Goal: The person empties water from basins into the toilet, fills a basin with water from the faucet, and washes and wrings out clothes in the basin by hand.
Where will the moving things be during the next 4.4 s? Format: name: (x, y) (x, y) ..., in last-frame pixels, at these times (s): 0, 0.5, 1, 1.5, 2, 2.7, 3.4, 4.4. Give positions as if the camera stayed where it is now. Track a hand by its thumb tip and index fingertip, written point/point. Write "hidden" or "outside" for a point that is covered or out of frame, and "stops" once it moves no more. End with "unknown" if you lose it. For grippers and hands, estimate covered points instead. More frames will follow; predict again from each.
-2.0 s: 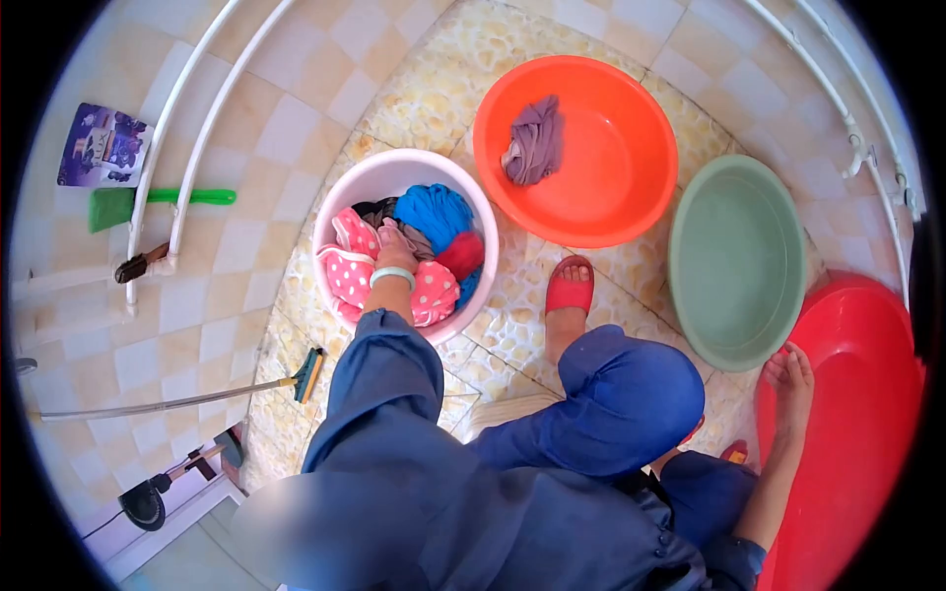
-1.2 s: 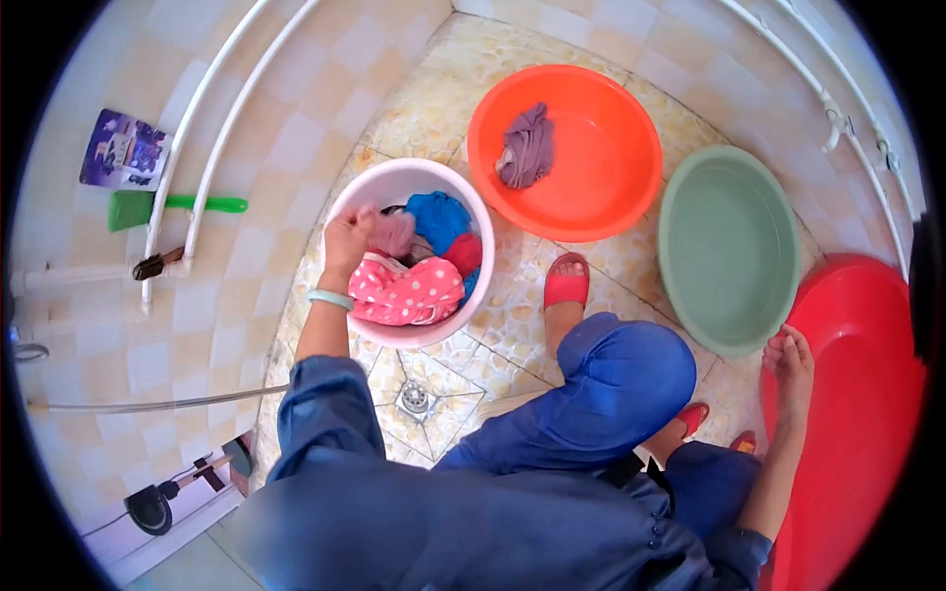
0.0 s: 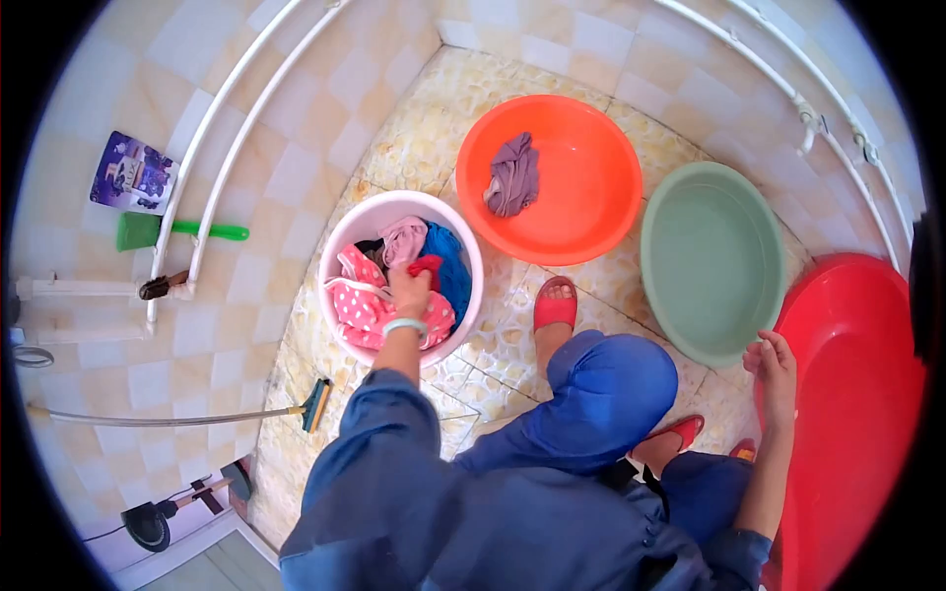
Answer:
light pink underwear: (402, 239) (492, 230) (777, 228) (801, 253) (780, 224) (704, 252) (692, 259) (738, 224)
red underwear: (424, 267) (343, 247) (769, 334) (808, 326) (803, 271) (749, 272) (741, 265) (741, 265)
left hand: (425, 274)/(416, 259) (316, 241)/(310, 224) (750, 261)/(753, 243) (789, 278)/(792, 275) (748, 269)/(764, 259) (679, 312)/(695, 296) (673, 266)/(671, 266) (734, 223)/(728, 196)
right hand: (768, 341)/(761, 331) (783, 355)/(774, 345) (820, 383)/(822, 325) (815, 313)/(810, 302) (778, 297)/(778, 289) (711, 307)/(721, 299) (690, 293)/(684, 293) (754, 225)/(750, 217)

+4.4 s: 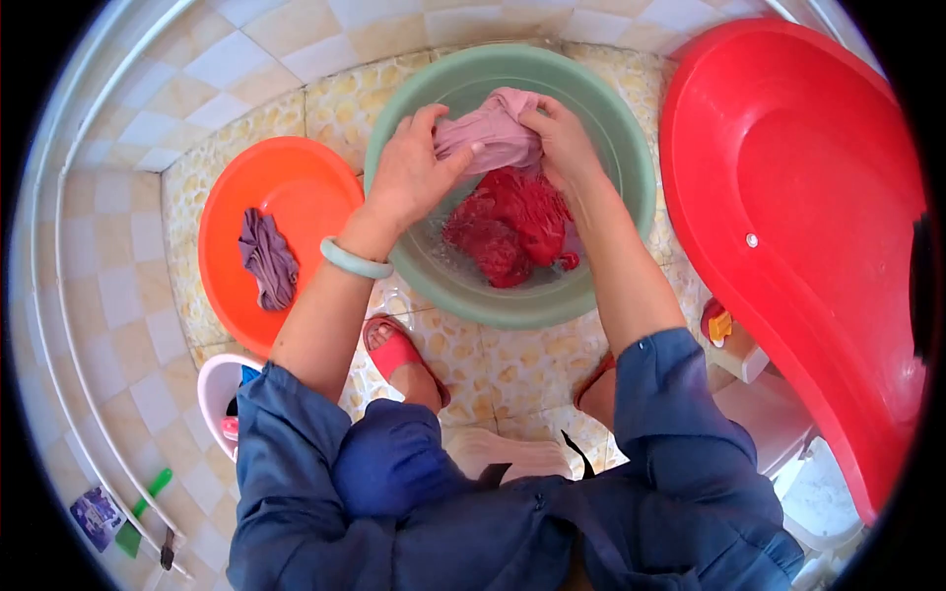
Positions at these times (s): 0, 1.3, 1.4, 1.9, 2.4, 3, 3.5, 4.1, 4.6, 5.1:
light pink underwear: (489, 133) (444, 153) (472, 155) (448, 162) (433, 169) (449, 152) (459, 141) (497, 184) (474, 173) (483, 195)
left hand: (469, 149)/(440, 114) (443, 138)/(466, 133) (448, 132)/(468, 127) (435, 153)/(417, 161) (467, 178)/(465, 158) (442, 166)/(422, 163) (427, 143)/(450, 159) (473, 172)/(495, 157) (422, 165)/(485, 179) (450, 143)/(468, 145)
right hand: (519, 111)/(512, 99) (443, 129)/(456, 133) (476, 109)/(482, 115) (482, 156)/(479, 144) (404, 198)/(410, 184) (484, 151)/(482, 131) (463, 144)/(455, 128) (517, 132)/(486, 141) (464, 158)/(469, 145) (501, 165)/(506, 157)

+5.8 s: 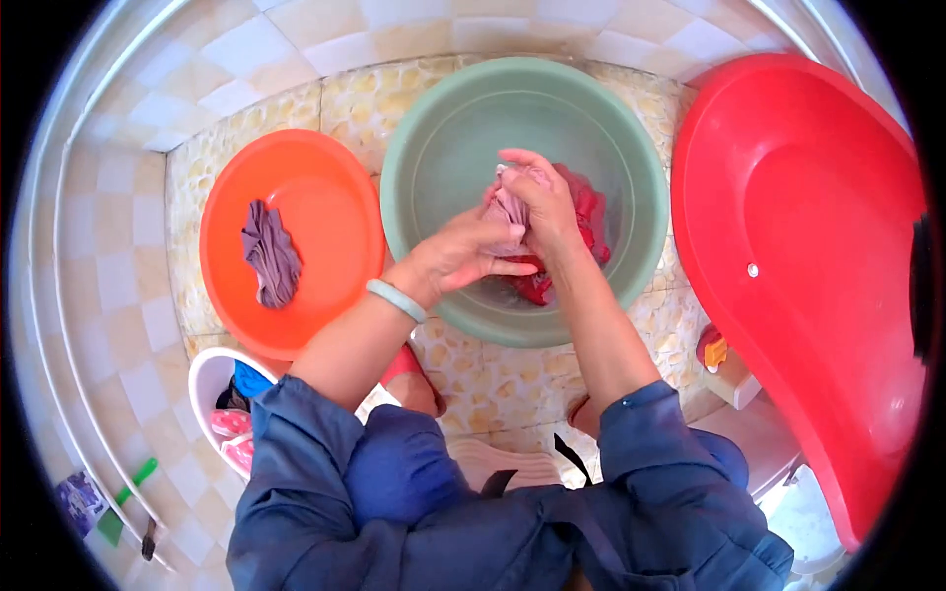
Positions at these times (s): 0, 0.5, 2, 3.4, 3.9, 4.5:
light pink underwear: (507, 207) hidden (499, 218) (254, 265) (261, 278) (261, 278)
red underwear: (579, 222) (579, 222) (579, 222) (579, 222) (552, 223) (544, 255)
left hand: (517, 225)/(526, 199) (507, 225)/(505, 205) (509, 236)/(493, 203) (270, 279)/(238, 266) (341, 247)/(331, 221) (482, 264)/(479, 229)
right hand: (510, 171)/(503, 163) (507, 146)/(505, 171) (509, 157)/(495, 164) (567, 178)/(559, 176) (530, 283)/(521, 252) (555, 261)/(545, 253)

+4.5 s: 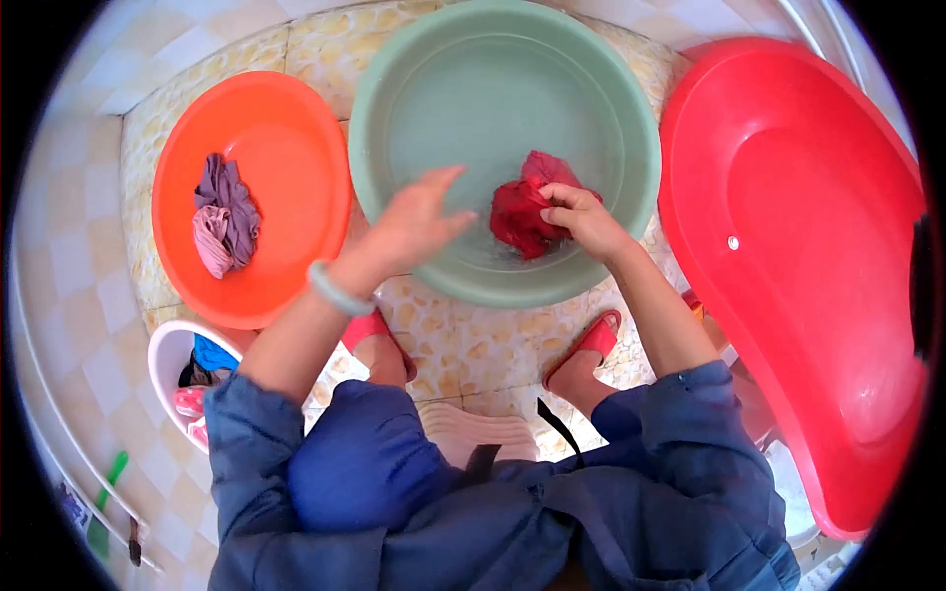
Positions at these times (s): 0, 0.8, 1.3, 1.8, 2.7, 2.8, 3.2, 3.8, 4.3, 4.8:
red underwear: (532, 207) (490, 239) (509, 147) (503, 153) (523, 164) (493, 147) (522, 159) (517, 160) (488, 154) (471, 171)
left hand: (463, 215)/(460, 175) (467, 263)/(456, 245) (399, 117)/(404, 92) (439, 203)/(464, 179) (530, 123)/(547, 148) (522, 124)/(543, 154) (419, 110)/(432, 115) (467, 145)/(480, 168) (469, 122)/(501, 135) (455, 134)/(427, 141)
right hand: (543, 215)/(531, 206) (476, 211)/(465, 205) (641, 109)/(618, 99) (550, 208)/(552, 190) (521, 147)/(498, 152) (505, 152)/(498, 150) (552, 152)/(542, 136) (512, 174)/(509, 149) (478, 137)/(494, 138) (500, 173)/(504, 150)

